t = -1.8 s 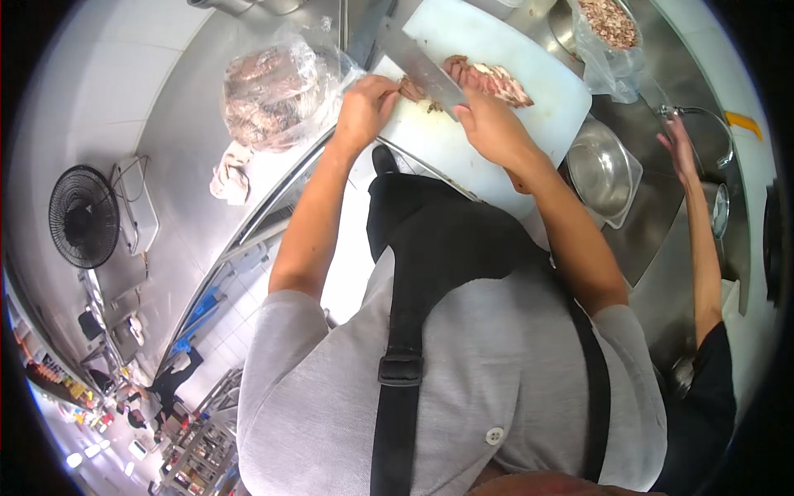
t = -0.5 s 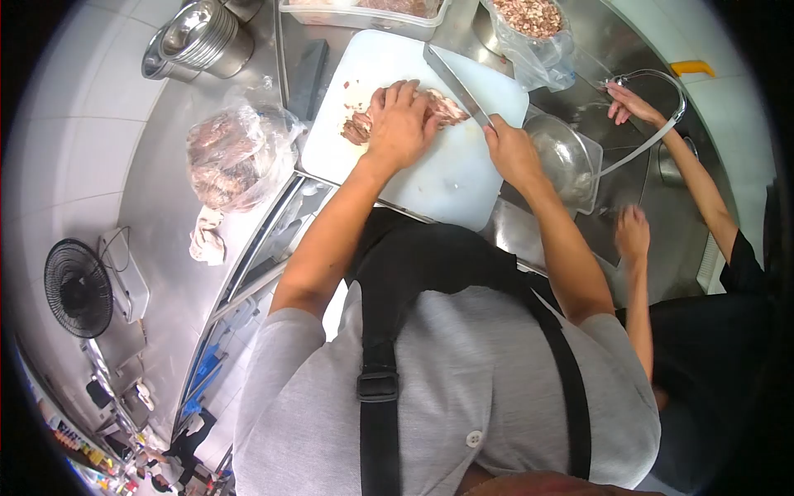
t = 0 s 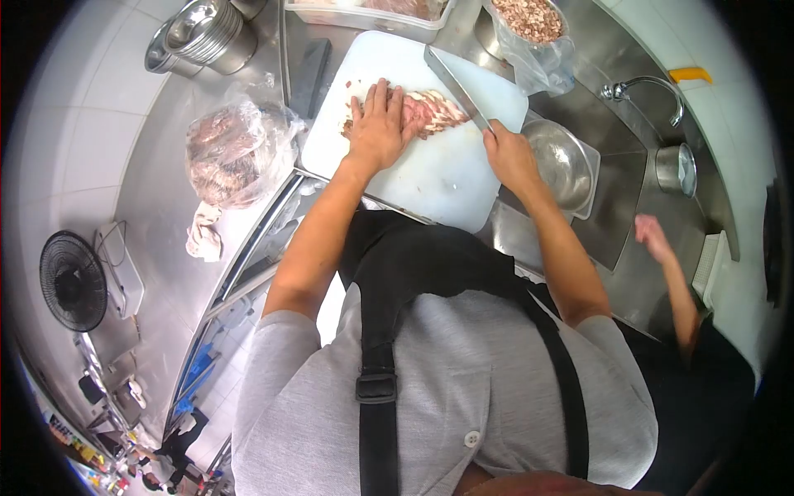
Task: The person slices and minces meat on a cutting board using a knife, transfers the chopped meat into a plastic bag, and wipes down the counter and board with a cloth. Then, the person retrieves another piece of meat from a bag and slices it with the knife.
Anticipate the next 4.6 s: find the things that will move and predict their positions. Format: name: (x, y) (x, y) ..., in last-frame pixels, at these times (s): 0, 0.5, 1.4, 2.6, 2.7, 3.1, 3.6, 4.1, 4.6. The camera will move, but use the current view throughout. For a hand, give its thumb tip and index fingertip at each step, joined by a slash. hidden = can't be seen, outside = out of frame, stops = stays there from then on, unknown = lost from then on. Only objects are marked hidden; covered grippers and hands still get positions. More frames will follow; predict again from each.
large kitchen knife: (459, 92) (445, 81) (440, 90) (435, 91) (435, 85) (430, 91) (424, 93) (421, 94) (418, 98)
left hand: (416, 119)/(399, 88) (426, 125)/(435, 111) (427, 128)/(437, 113) (425, 130)/(432, 115) (424, 128)/(430, 115) (426, 128)/(431, 114) (416, 129)/(422, 115) (418, 127)/(423, 115) (419, 137)/(421, 128)
right hand: (486, 131)/(491, 130) (479, 122)/(484, 119) (472, 125)/(477, 125) (464, 128)/(470, 127) (467, 125)/(472, 125) (460, 131)/(465, 130) (455, 133)/(462, 135) (449, 134)/(455, 131) (444, 139)/(450, 137)

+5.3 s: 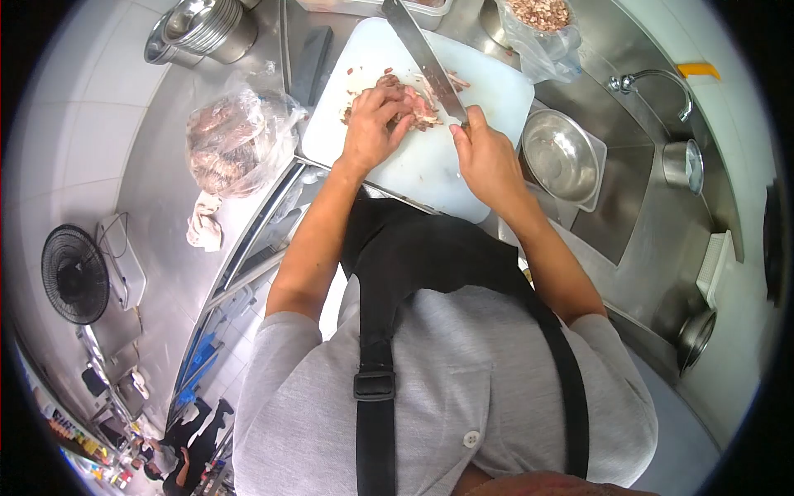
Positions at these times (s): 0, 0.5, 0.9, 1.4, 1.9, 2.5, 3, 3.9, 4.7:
large kitchen knife: (429, 66) (421, 75) (415, 87) (410, 90) (426, 65) (423, 67) (411, 76) (401, 93) (391, 77)
left hand: (409, 119)/(410, 107) (401, 116)/(402, 103) (400, 123)/(397, 102) (402, 124)/(396, 102) (403, 126)/(395, 106) (398, 125)/(391, 105) (399, 124)/(389, 103) (395, 127)/(388, 110) (389, 127)/(380, 114)
right hand: (451, 129)/(463, 123) (448, 130)/(460, 127) (441, 134)/(453, 133) (437, 139)/(449, 134) (455, 124)/(469, 122) (448, 126)/(464, 124) (440, 129)/(452, 126) (429, 137)/(440, 130) (424, 136)/(439, 127)

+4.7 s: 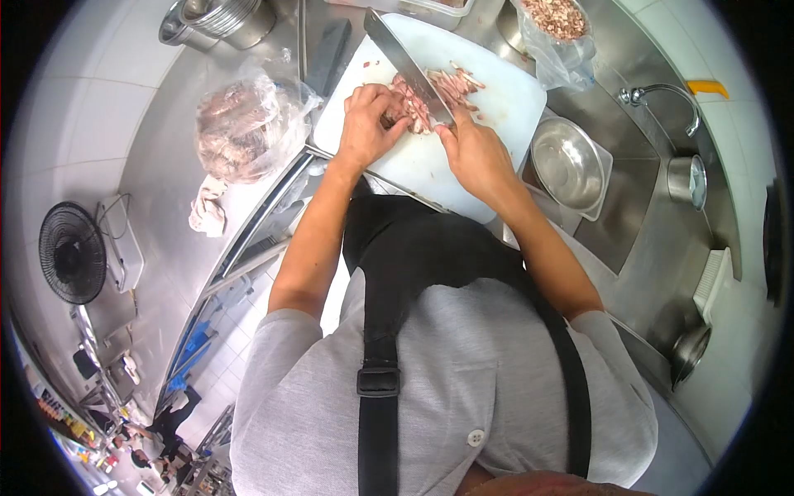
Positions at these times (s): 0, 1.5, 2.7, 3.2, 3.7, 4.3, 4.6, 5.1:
large kitchen knife: (411, 72) (397, 92) (374, 88) (422, 78) (470, 80) (436, 79) (493, 63) (494, 84)
left hand: (404, 122)/(396, 108) (376, 115)/(377, 107) (356, 131)/(352, 123) (391, 158)/(361, 90) (453, 129)/(411, 64) (435, 148)/(420, 77) (450, 122)/(438, 77) (463, 125)/(444, 74)
right hand: (440, 132)/(454, 125) (424, 136)/(440, 132) (409, 140)/(425, 134) (450, 133)/(461, 126) (496, 127)/(495, 105) (478, 113)/(468, 93) (514, 118)/(517, 107) (508, 133)/(515, 125)

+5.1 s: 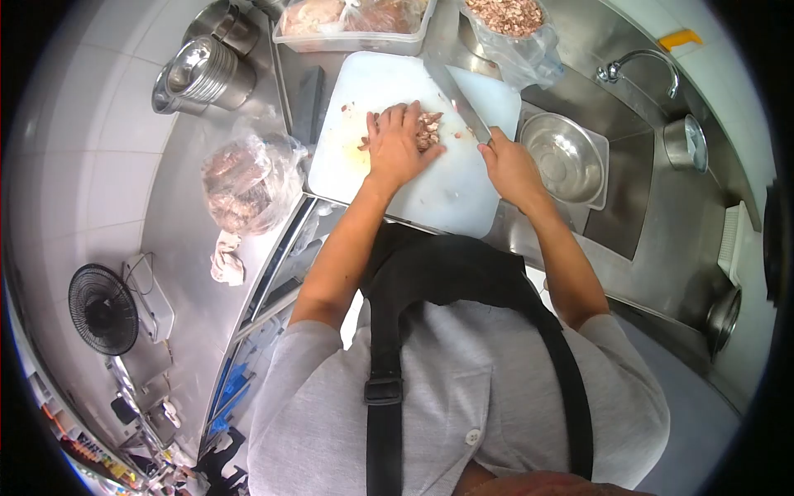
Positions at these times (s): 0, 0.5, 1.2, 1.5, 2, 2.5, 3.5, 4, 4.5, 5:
large kitchen knife: (460, 102) (447, 108) (441, 105) (436, 104) (444, 110) (436, 102) (427, 111) (427, 115) (435, 101) (429, 122)
left hand: (441, 148)/(412, 103) (441, 139)/(414, 101) (433, 136)/(411, 108) (431, 132)/(410, 110) (429, 139)/(418, 125) (413, 134)/(413, 121) (424, 163)/(410, 124) (423, 156)/(407, 126) (429, 157)/(407, 121) (412, 142)/(407, 131)
right hand: (483, 146)/(490, 136) (471, 156)/(480, 151) (462, 149)/(470, 146) (457, 151)/(465, 146) (467, 158)/(476, 151) (458, 148)/(466, 142) (449, 157)/(459, 150) (452, 159)/(460, 151) (459, 157)/(469, 148) (454, 170)/(463, 167)

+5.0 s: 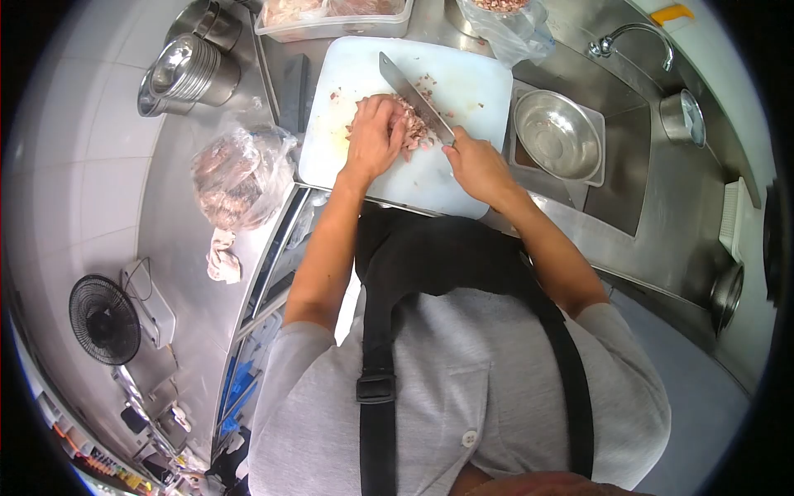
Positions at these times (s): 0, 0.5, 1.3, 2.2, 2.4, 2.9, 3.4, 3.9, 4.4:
large kitchen knife: (418, 102) (414, 110) (422, 119) (430, 86) (428, 102) (415, 92) (410, 112) (402, 117) (416, 97)
left hand: (402, 122)/(396, 112) (400, 119)/(397, 112) (403, 133)/(395, 120) (422, 144)/(393, 112) (414, 139)/(385, 111) (406, 145)/(374, 120) (390, 126)/(386, 119) (388, 124)/(384, 119) (361, 108)/(360, 96)
right hand: (447, 149)/(457, 145) (448, 157)/(458, 148) (461, 167)/(473, 162) (461, 143)/(472, 133) (457, 144)/(467, 137) (449, 142)/(457, 129) (449, 161)/(458, 151) (435, 164)/(446, 156) (445, 144)/(454, 132)

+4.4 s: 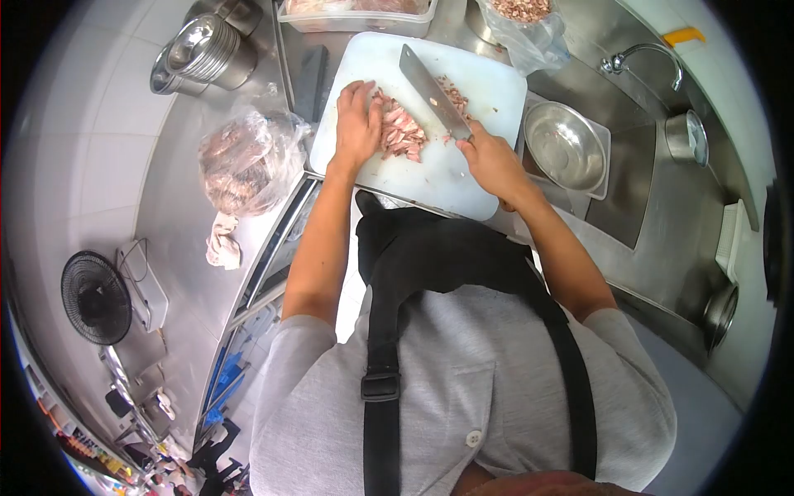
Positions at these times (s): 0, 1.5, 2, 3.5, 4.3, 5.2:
large kitchen knife: (435, 95) (409, 111) (432, 107) (408, 119) (415, 109) (414, 120)
pile of cut meat pieces: (412, 122) (417, 115) (416, 118) (422, 114) (418, 109) (420, 107)
left hand: (380, 101)/(380, 90) (403, 136)/(396, 125) (377, 106)/(379, 96) (397, 131)/(393, 127) (395, 128)/(384, 118) (392, 128)/(385, 125)
right hand: (460, 143)/(469, 133) (440, 154)/(446, 143) (459, 153)/(468, 143) (442, 161)/(449, 147) (447, 151)/(455, 136) (459, 158)/(466, 144)

